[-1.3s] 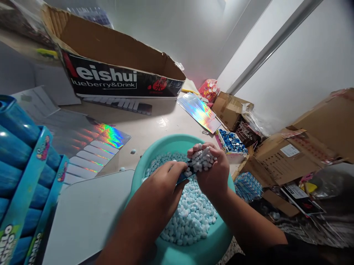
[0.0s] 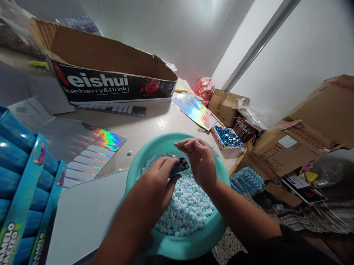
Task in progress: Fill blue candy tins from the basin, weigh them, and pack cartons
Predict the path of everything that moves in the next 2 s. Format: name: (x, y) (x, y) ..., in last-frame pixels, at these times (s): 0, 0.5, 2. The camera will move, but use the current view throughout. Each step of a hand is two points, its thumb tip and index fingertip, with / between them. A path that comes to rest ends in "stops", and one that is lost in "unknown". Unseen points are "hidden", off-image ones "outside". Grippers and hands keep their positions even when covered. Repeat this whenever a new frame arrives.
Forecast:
left hand: (176, 175)/(182, 163) (173, 172)/(175, 158) (178, 174)/(179, 157)
right hand: (195, 144)/(187, 148) (178, 159)/(176, 160) (186, 149)/(185, 145)

